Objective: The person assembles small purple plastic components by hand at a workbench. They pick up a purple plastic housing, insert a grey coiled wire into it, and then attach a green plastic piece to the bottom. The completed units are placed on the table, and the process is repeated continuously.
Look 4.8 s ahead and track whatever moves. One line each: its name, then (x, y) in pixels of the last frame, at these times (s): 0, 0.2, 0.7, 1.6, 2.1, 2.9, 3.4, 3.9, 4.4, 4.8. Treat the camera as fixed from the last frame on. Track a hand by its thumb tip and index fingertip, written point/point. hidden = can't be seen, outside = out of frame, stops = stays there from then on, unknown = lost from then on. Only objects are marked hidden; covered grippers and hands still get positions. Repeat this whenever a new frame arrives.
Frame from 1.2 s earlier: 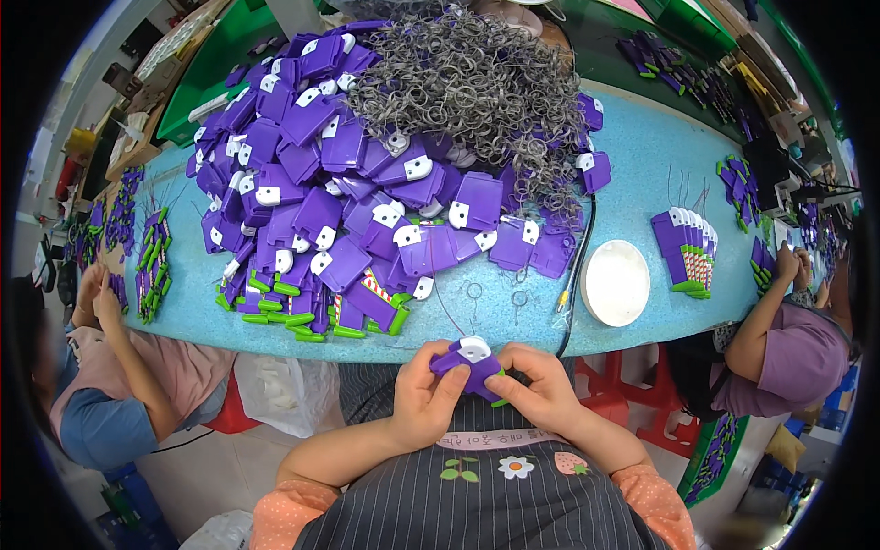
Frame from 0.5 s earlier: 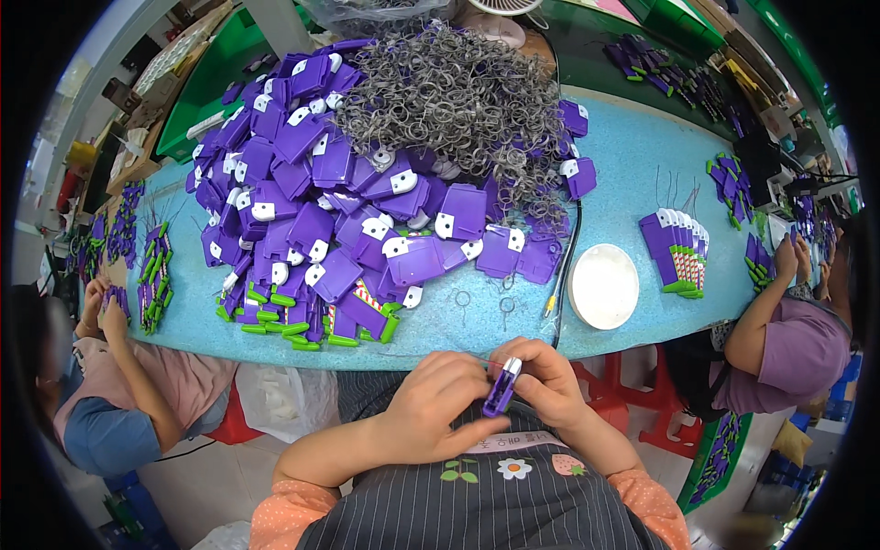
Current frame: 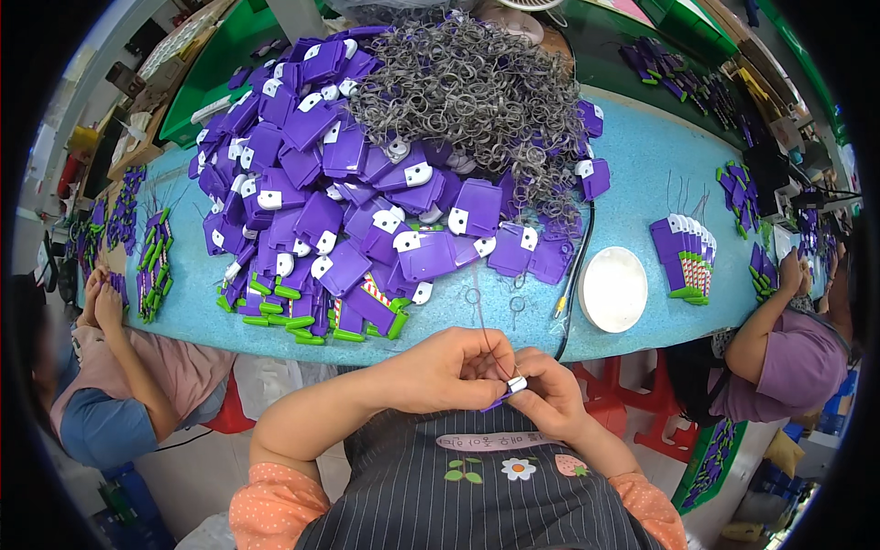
purple plastic body with green foot and striped edge: (499, 399) (517, 373) (551, 379) (523, 426) (450, 365) (399, 359) (475, 410) (447, 381) (453, 374) (486, 393)
purple plastic cover with white corner: (510, 389) (527, 367) (570, 366) (498, 363) (462, 361) (481, 319) stops
grey coiled wire spring: (472, 297) (472, 297) (472, 297) (472, 297) (472, 297) (472, 297) (462, 293) (466, 341) (473, 351) hidden
left hand: (502, 395)/(507, 381) (506, 394)/(515, 360) (487, 377)/(486, 339) (490, 419)/(521, 400) (443, 381)/(452, 344) (378, 341)/(399, 323) (485, 392)/(498, 391) (441, 384)/(455, 350) (456, 390)/(459, 362) (469, 410)/(479, 382)
right hand: (511, 397)/(509, 380) (523, 380)/(522, 362) (572, 377)/(577, 359) (533, 465)/(483, 389) (457, 393)/(473, 332) (448, 411)/(420, 390) (482, 295)/(459, 285) (482, 359)/(484, 346) (485, 361)/(491, 353) (484, 344)/(489, 340)

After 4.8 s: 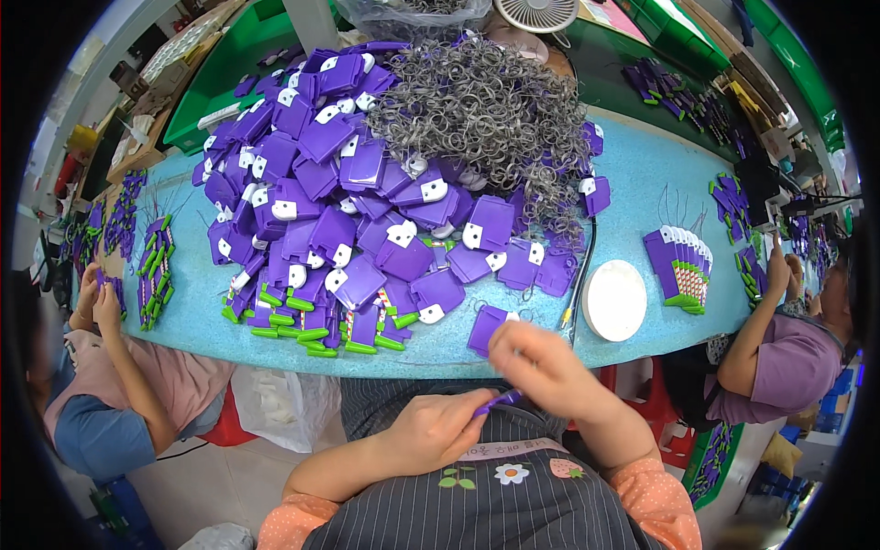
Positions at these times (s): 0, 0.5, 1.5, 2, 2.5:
purple plastic body with green foot and striped edge: (498, 401) (471, 378) (476, 395) (493, 382) (468, 385)
grey coiled wire spring: hidden hidden (486, 362) (502, 344) hidden
left hand: (481, 418)/(492, 391) (468, 385)/(466, 361) (472, 393)/(483, 364) (489, 373)/(502, 348) (464, 376)/(479, 349)
right hand: (497, 355)/(502, 350) (484, 376)/(473, 348) (545, 314)/(557, 298) (557, 338)/(565, 350) (563, 329)/(569, 340)

